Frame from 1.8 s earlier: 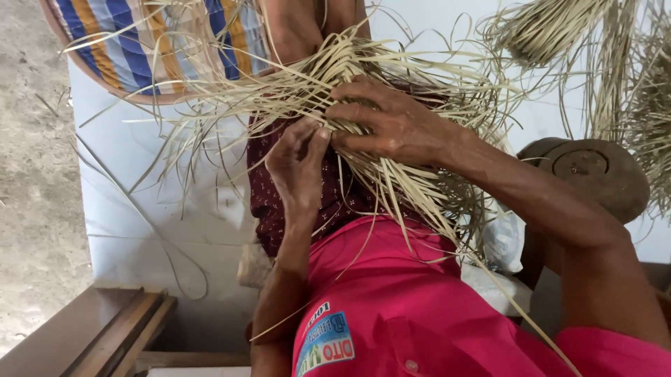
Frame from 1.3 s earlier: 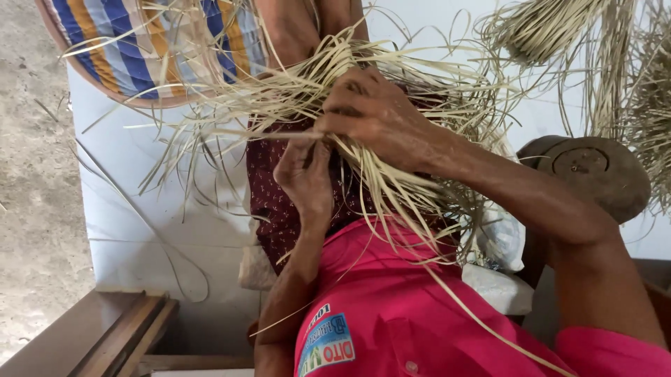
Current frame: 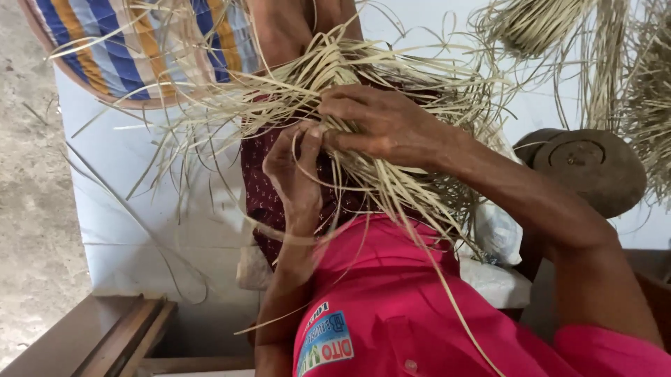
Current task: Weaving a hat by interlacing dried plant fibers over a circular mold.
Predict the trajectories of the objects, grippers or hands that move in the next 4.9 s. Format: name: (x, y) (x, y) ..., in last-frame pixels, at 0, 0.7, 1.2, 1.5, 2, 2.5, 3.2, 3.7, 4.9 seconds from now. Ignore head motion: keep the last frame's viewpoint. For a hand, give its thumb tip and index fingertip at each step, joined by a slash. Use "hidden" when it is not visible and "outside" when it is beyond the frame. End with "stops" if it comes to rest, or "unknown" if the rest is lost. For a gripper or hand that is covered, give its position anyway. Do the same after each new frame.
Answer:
left hand: (318, 128)/(319, 127) (322, 129)/(319, 121) (326, 132)/(322, 120) (334, 142)/(326, 126) (343, 153)/(329, 123) (332, 135)/(333, 118) (333, 133)/(328, 116) (339, 139)/(335, 119) (320, 119)/(320, 124)
right hand: (335, 128)/(324, 128) (329, 126)/(319, 125) (346, 141)/(327, 136) (318, 111)/(311, 103) (320, 110)/(317, 93) (334, 119)/(328, 106) (345, 127)/(332, 120) (356, 111)/(350, 117) (353, 134)/(333, 105)

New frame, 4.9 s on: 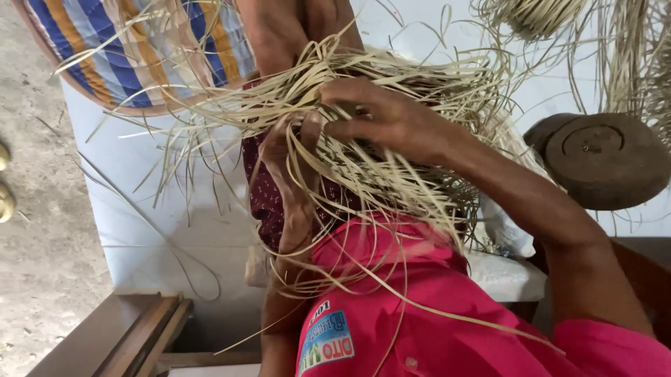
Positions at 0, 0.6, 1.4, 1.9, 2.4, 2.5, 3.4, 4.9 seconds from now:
partly woven straw hat with loose fiber ends: (327, 105) (332, 108) (315, 112) (311, 115) (315, 105) (313, 104) (322, 100) (321, 100)
left hand: (312, 119)/(314, 124) (322, 112)/(314, 123) (214, 117)/(223, 116) (172, 125)/(115, 109) unknown
right hand: (346, 133)/(326, 104) (581, 117)/(550, 97) (339, 195)/(358, 190) (327, 195)/(347, 194) (332, 185)/(357, 193) (334, 189)/(356, 196) (359, 132)/(337, 107) (320, 84)/(309, 81)

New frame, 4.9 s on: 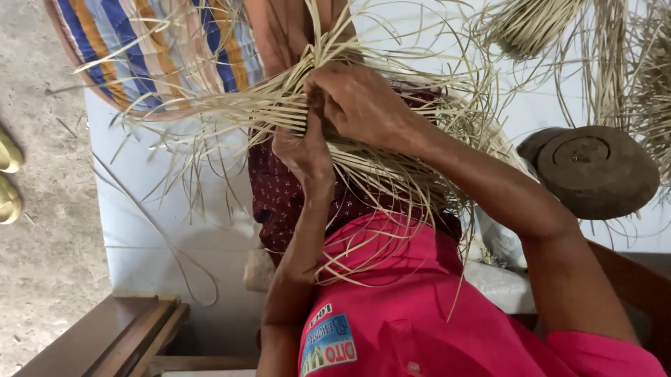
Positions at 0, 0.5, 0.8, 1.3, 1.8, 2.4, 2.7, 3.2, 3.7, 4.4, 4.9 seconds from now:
partly woven straw hat with loose fiber ends: (329, 111) (344, 113) (351, 97) (340, 106) (342, 110) (332, 111) (333, 109) (340, 109) stops
left hand: (319, 103)/(307, 96) (327, 106)/(337, 98) (311, 94)/(322, 100) (313, 134)/(319, 155) (324, 124)/(323, 139) (317, 136)/(313, 146) (311, 132)/(309, 146) (315, 130)/(325, 144) (322, 130)/(327, 138) (334, 132)/(338, 144) (314, 129)/(323, 130)
right hand: (328, 96)/(317, 93) (192, 70)/(188, 48) (265, 138)/(255, 100) (337, 145)/(358, 116) (339, 157)/(357, 131) (333, 153)/(353, 123) (331, 150)/(353, 121) (339, 154)/(362, 124) (362, 101)/(353, 96) (340, 123)/(338, 124) (343, 135)/(345, 138)

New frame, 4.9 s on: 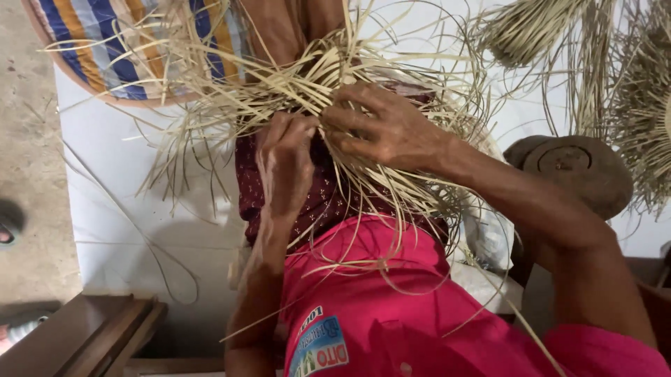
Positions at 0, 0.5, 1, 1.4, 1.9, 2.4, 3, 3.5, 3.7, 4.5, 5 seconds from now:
left hand: (306, 124)/(315, 125) (312, 126)/(300, 113) (321, 129)/(315, 116) (320, 124)/(319, 123) (320, 133)/(318, 124) (328, 131)/(324, 124) (324, 133)/(319, 118) (329, 126)/(323, 116) (330, 138)/(328, 127) (323, 126)/(329, 119) (339, 123)/(344, 136)
right hand: (336, 131)/(339, 134) (333, 126)/(336, 132) (330, 113)/(324, 117) (331, 123)/(325, 124) (326, 104)/(316, 103) (327, 108)/(316, 111) (325, 113)/(317, 110) (337, 128)/(329, 123) (333, 120)/(325, 105) (354, 132)/(346, 133) (333, 117)/(336, 110)

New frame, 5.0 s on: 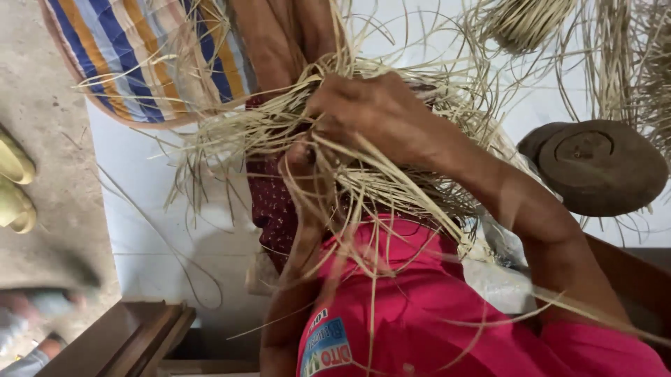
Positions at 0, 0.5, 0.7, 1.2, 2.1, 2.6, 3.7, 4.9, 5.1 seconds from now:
left hand: (328, 128)/(336, 140) (316, 130)/(315, 146) (335, 122)/(330, 134) (324, 137)/(325, 140) (341, 146)/(335, 141) (355, 130)/(349, 125) (140, 151)/(170, 148) (313, 109)/(303, 103) (322, 109)/(326, 106)
right hand: (322, 122)/(324, 116) (345, 144)/(340, 144) (345, 140)/(336, 141) (337, 125)/(332, 124) (336, 171)/(333, 168) (341, 198)/(353, 214) (526, 146)/(535, 132) (320, 103)/(318, 97) (274, 109)/(260, 78)

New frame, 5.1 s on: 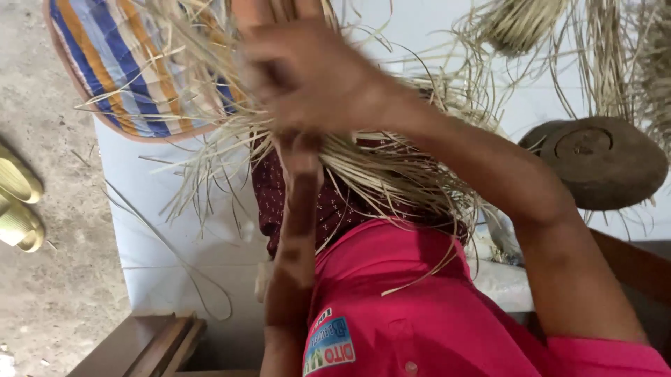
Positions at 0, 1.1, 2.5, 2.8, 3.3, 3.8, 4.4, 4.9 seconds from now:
partly woven straw hat with loose fiber ends: (327, 113) (338, 91) (336, 95) (336, 96) (336, 96) (334, 97) (340, 96) (341, 97)
left hand: (319, 116)/(323, 114) (325, 125)/(317, 113) (317, 130)/(323, 138) (314, 130)/(323, 136) (309, 126)/(313, 121) (320, 129)/(320, 125) (314, 127)/(316, 119) (322, 128)/(318, 123)
right hand: (271, 118)/(257, 88) (326, 128)/(361, 113) (332, 124)/(327, 121) (334, 127)/(332, 130) (338, 134)/(338, 134) (325, 126)/(326, 121) (334, 129)/(332, 128) (324, 110)/(316, 107)

